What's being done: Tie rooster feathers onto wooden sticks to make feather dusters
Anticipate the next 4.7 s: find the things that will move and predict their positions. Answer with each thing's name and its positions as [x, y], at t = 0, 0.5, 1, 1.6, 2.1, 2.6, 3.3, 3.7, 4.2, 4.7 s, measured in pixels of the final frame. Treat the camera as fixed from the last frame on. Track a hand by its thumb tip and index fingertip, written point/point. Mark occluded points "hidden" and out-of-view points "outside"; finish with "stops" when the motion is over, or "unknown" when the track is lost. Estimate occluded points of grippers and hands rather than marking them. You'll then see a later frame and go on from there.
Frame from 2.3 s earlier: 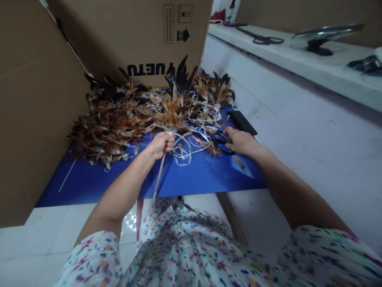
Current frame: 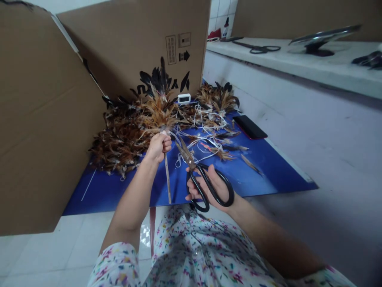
feather duster on wooden stick: [162, 124] [166, 124] [166, 124] [172, 127] [184, 130] [182, 131] [183, 132] stops
large black-handled scissors: [201, 177] [201, 169] [207, 170] [222, 154] [239, 152] stops
white string: [181, 149] [181, 149] [181, 149] [181, 149] [191, 142] [196, 140] [189, 144] [192, 143] stops
left hand: [169, 131]/[165, 135] [172, 133]/[168, 137] [172, 132]/[166, 138] [178, 136]/[173, 141] [188, 139]/[183, 144] [188, 140]/[181, 146] [189, 140]/[187, 148] [191, 144]/[185, 149] stops
right hand: [210, 163]/[189, 172] [197, 154]/[186, 165] [198, 160]/[194, 167] [220, 157]/[218, 148] [188, 141]/[185, 140] [194, 138]/[195, 139] [185, 149]/[185, 148] [188, 149]/[188, 150] [190, 145]/[191, 141] [190, 149]/[193, 143]

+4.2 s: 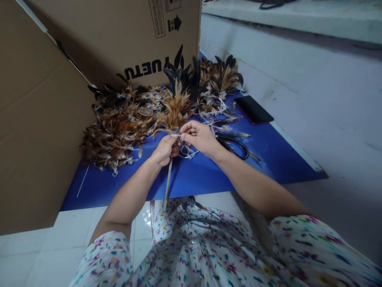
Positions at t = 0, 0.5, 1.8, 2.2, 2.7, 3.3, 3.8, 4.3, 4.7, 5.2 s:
feather duster on wooden stick: [176, 123] [175, 123] [178, 121] [178, 119] [180, 118] [171, 115] [164, 114] [173, 118] [177, 122] [180, 123]
white string: [179, 137] [179, 138] [184, 140] [184, 139] [182, 141] [173, 137] [168, 132] [173, 135] [177, 136] [179, 141]
left hand: [182, 135]/[179, 142] [181, 136]/[177, 141] [183, 135]/[178, 140] [182, 135]/[177, 142] [182, 136]/[176, 143] [174, 132]/[174, 133] [168, 125]/[167, 130] [179, 130]/[175, 138] [182, 133]/[179, 140] [182, 142]/[179, 143]
right hand: [180, 137]/[182, 132] [181, 141]/[184, 134] [200, 73]/[196, 84] [188, 62]/[191, 60] [200, 46]/[201, 45] [223, 55]/[218, 59] [178, 137]/[175, 125] [176, 130]/[175, 133] [180, 133]/[179, 133] [181, 139]/[174, 143]

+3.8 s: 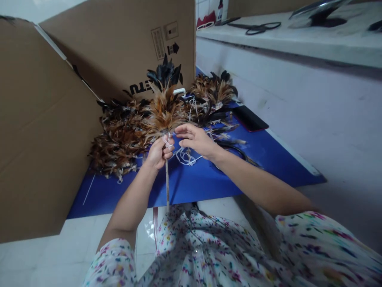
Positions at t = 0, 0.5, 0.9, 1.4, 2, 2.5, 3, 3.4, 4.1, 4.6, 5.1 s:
feather duster on wooden stick: [165, 124] [173, 128] [177, 131] [180, 132] [180, 134] [180, 138] stops
white string: [169, 140] [175, 142] [178, 144] [180, 148] [182, 143] stops
left hand: [170, 135]/[169, 139] [179, 138]/[176, 146] [182, 141]/[180, 148] [183, 150]/[180, 150] [184, 148]/[187, 150] [187, 150]/[178, 148] [181, 150]/[179, 149] [181, 150]/[180, 150] [181, 145]/[181, 147] stops
right hand: [179, 145]/[176, 134] [177, 139]/[176, 142] [181, 142]/[180, 142] [182, 147]/[175, 151] [180, 143]/[180, 144] [179, 145]/[180, 145] [178, 148]/[180, 147] [180, 148]/[181, 146] [181, 142]/[184, 141] stops

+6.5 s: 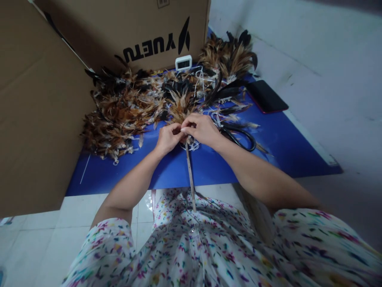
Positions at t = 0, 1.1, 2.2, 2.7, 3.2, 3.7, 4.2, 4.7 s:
left hand: [189, 132]/[184, 133] [190, 133]/[180, 132] [183, 134]/[183, 136] [181, 132]/[183, 132] stops
right hand: [184, 129]/[182, 129] [190, 134]/[187, 136] [186, 130]/[181, 130] [184, 128]/[180, 127] stops

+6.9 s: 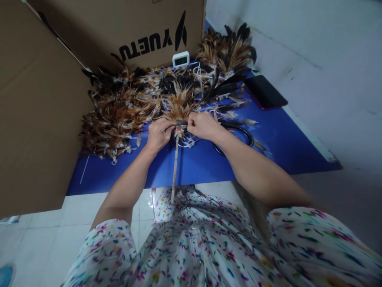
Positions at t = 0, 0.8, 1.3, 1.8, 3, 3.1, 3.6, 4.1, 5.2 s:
left hand: [172, 126]/[177, 126] [180, 125]/[176, 128] [180, 124]/[176, 126] [181, 130]/[180, 129] [182, 127]/[177, 128] [182, 127]/[177, 128] [181, 125]/[173, 125] [179, 132]/[177, 128] [176, 131]/[181, 129]
right hand: [190, 126]/[189, 126] [188, 127]/[187, 127] [188, 127]/[186, 126] [184, 131]/[185, 130] [181, 128]/[177, 127] [181, 128]/[177, 128] [182, 128]/[179, 128] stops

